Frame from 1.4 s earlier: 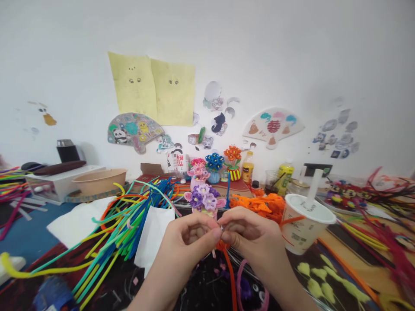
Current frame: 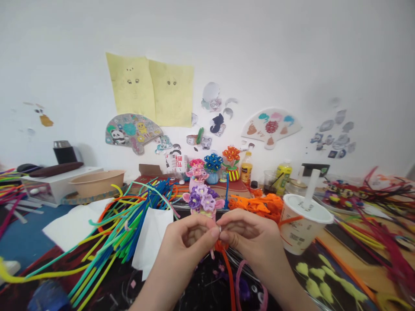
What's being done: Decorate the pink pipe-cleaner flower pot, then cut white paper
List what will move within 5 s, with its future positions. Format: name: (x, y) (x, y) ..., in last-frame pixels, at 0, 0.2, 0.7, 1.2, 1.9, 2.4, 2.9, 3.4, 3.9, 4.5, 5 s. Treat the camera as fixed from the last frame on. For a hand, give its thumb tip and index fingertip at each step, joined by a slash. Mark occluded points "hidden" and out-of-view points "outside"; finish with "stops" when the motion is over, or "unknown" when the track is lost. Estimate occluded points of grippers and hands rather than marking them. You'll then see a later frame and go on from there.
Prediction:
googly eye: (220, 229) (218, 229) (218, 234) (217, 234) (218, 232) (218, 223) (231, 235) (228, 236) (229, 236) stops
left hand: (224, 228)/(220, 237) (223, 230)/(220, 237) (225, 238)/(221, 244) (227, 238)/(221, 247) (224, 234)/(222, 242) (216, 226)/(217, 227) (214, 246)/(225, 239) (217, 264)/(231, 245) (217, 248)/(228, 246) (217, 247)/(227, 243) (222, 243)/(231, 243)
right hand: (216, 237)/(219, 227) (216, 233)/(217, 229) (217, 235)/(218, 239) (213, 242)/(217, 238) (214, 246)/(217, 232) (220, 227)/(217, 228) (232, 236)/(227, 236) (232, 242)/(225, 238) (232, 241)/(225, 238) (232, 241)/(224, 239) (229, 240)/(224, 238)

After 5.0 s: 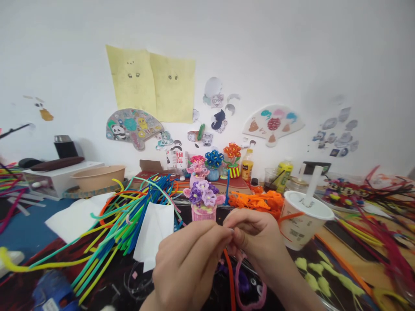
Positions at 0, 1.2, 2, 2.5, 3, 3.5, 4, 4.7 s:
pink pipe-cleaner flower pot with purple flowers: (204, 206) (204, 206) (204, 206) (205, 211) (205, 205) (214, 198) (220, 202) (220, 203)
googly eye: (232, 230) (236, 224) (239, 213) (231, 213) (221, 214) (220, 213) (223, 213) (224, 214)
small white round backing paper: hidden (230, 231) (204, 256) (192, 266) (192, 266) hidden hidden hidden
left hand: (222, 235)/(231, 236) (220, 231)/(228, 241) (203, 235)/(200, 248) (200, 229)/(192, 230) (211, 223)/(196, 215) (214, 217)/(202, 202) (218, 222)/(207, 207) (219, 220)/(205, 207)
right hand: (229, 233)/(224, 231) (237, 226)/(229, 223) (238, 219)/(236, 206) (230, 220)/(230, 209) (219, 227)/(223, 214) (227, 216)/(222, 212) (228, 215)/(224, 215) (231, 212)/(222, 215)

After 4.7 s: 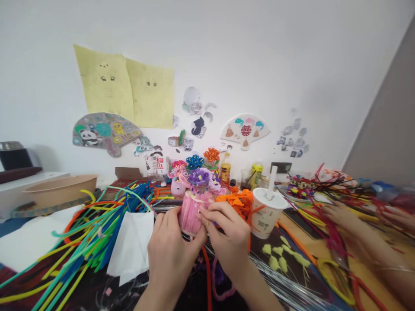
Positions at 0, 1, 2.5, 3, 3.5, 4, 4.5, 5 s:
left hand: (196, 221)/(184, 211) (198, 221)/(184, 210) (205, 225)/(190, 212) (208, 227)/(191, 213) (207, 228)/(192, 215) (204, 227)/(193, 215) (203, 224)/(188, 213) (206, 228)/(191, 215)
right hand: (205, 212)/(196, 216) (199, 212)/(221, 192) (203, 211)/(200, 202) (203, 212)/(201, 202) (203, 213)/(202, 202) (200, 215)/(200, 202) (201, 208)/(195, 202) (200, 215)/(200, 206)

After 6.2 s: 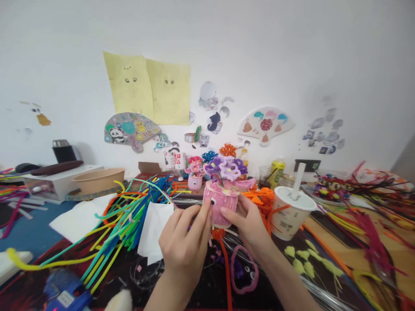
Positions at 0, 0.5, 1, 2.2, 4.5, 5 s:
pink pipe-cleaner flower pot with purple flowers: (222, 195) (220, 200) (214, 200) (216, 199) (224, 187) (222, 186)
googly eye: (213, 202) (213, 208) (218, 209) hidden (226, 194) (223, 193)
left hand: (205, 215)/(211, 202) (207, 211)/(201, 205) (217, 209)/(211, 193) (222, 216)/(211, 191) unknown
right hand: (220, 209)/(223, 189) (220, 212)/(222, 189) (223, 208)/(215, 194) (218, 228)/(219, 188) (217, 215)/(226, 186) (215, 216)/(224, 185)

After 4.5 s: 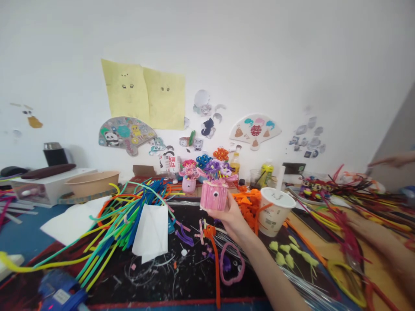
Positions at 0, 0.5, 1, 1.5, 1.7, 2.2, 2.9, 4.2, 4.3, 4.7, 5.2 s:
pink pipe-cleaner flower pot with purple flowers: (215, 187) (213, 187) (214, 189) (205, 185) (203, 186) (203, 190) (214, 189) (212, 194) (211, 194) (213, 194) (214, 196)
googly eye: (216, 194) (214, 194) (215, 196) (207, 193) (204, 193) (203, 196) (212, 194) hidden hidden hidden hidden
right hand: (208, 213)/(217, 187) (206, 214)/(215, 186) (208, 214)/(217, 186) (213, 211)/(219, 186) (212, 209)/(213, 191) (211, 213)/(211, 194) (217, 199)/(215, 191) (213, 209)/(217, 195) (213, 211)/(217, 195) (211, 211)/(211, 198) (210, 214)/(211, 198)

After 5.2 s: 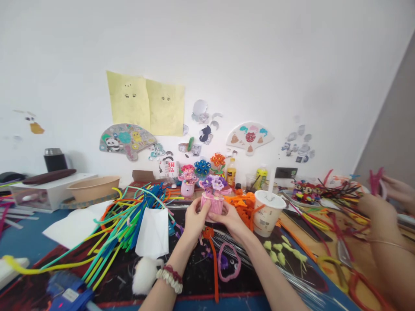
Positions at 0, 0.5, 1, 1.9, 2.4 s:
right hand: (209, 215)/(210, 200) (210, 213)/(209, 202) (219, 200)/(210, 199) (205, 216)/(211, 195) (206, 216)/(212, 196)

